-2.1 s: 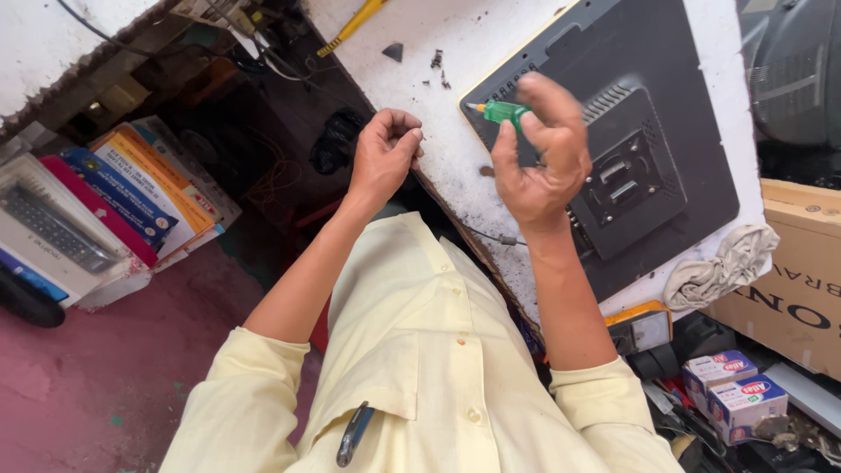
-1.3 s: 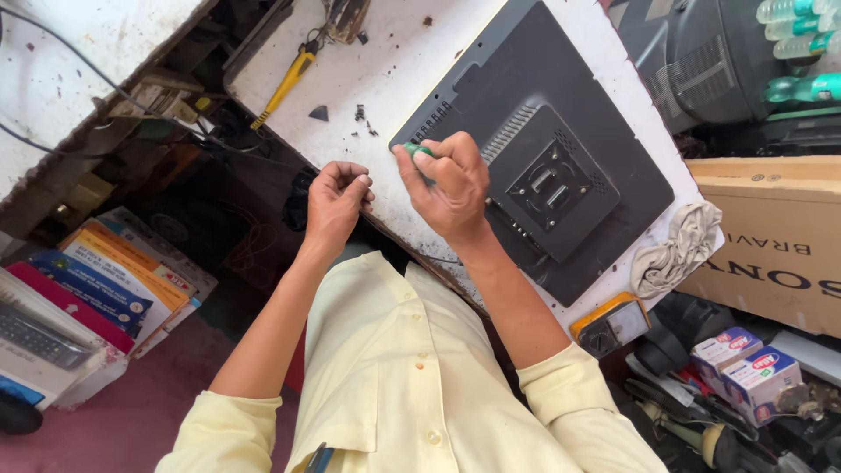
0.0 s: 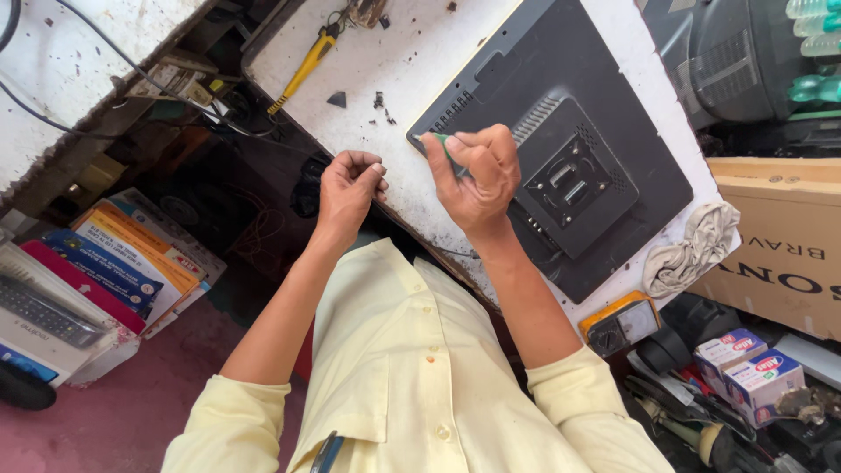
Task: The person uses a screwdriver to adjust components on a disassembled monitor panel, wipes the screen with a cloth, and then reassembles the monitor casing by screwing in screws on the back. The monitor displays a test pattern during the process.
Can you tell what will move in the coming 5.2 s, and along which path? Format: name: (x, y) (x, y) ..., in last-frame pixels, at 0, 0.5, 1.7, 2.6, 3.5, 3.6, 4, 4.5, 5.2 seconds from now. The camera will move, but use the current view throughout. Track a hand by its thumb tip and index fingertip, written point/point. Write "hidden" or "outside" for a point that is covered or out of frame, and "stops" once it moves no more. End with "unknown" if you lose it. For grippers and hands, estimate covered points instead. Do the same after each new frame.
green-handled screwdriver: (438, 141) (428, 139) (533, 169) (538, 124) (494, 92) (502, 101) (505, 95) (496, 96) (496, 90)
left hand: (381, 167)/(379, 163) (382, 165)/(380, 161) (438, 151)/(443, 149) (434, 138)/(435, 123) (367, 143)/(366, 135) (372, 139)/(370, 131) (385, 134)/(380, 130) (367, 143)/(357, 141) (369, 154)/(367, 152)
right hand: (423, 140)/(446, 146) (417, 146)/(442, 150) (537, 169)/(596, 159) (535, 131)/(575, 114) (503, 93)/(518, 57) (507, 97)/(528, 62) (509, 103)/(538, 64) (514, 96)/(531, 83) (515, 71)/(535, 96)

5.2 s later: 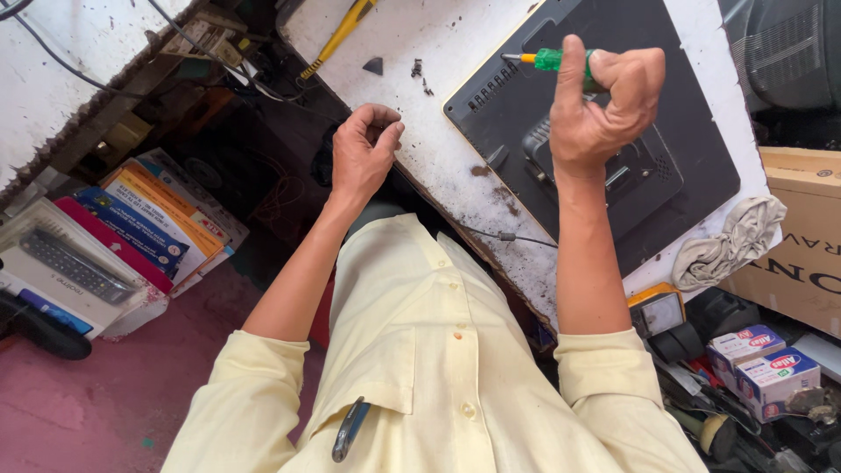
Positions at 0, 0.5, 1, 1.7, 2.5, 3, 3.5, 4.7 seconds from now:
green-handled screwdriver: (547, 59) (537, 45) (537, 52) (531, 55) (534, 41) (564, 43) (619, 110) outside
left hand: (399, 124)/(397, 122) (400, 126)/(398, 124) (401, 126)/(398, 126) (404, 126)/(402, 125) (411, 121)/(409, 121) (450, 104)/(451, 99) (502, 92)/(507, 88) (417, 87)/(418, 82)
right hand: (570, 38)/(590, 69) (551, 33)/(575, 61) (544, 35)/(576, 62) (535, 38)/(564, 58) (539, 43)/(563, 31) (547, 47)/(602, 24) (629, 112)/(694, 102) outside

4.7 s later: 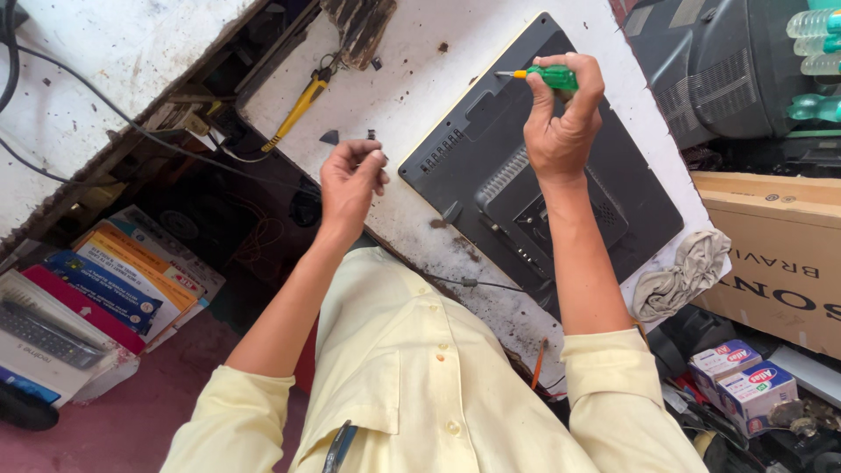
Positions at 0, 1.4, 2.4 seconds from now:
left hand: (378, 154)/(379, 148) (377, 147)/(367, 147) (358, 186)/(361, 179)
right hand: (530, 75)/(564, 57) (559, 53)/(577, 82) (557, 44)/(572, 71)

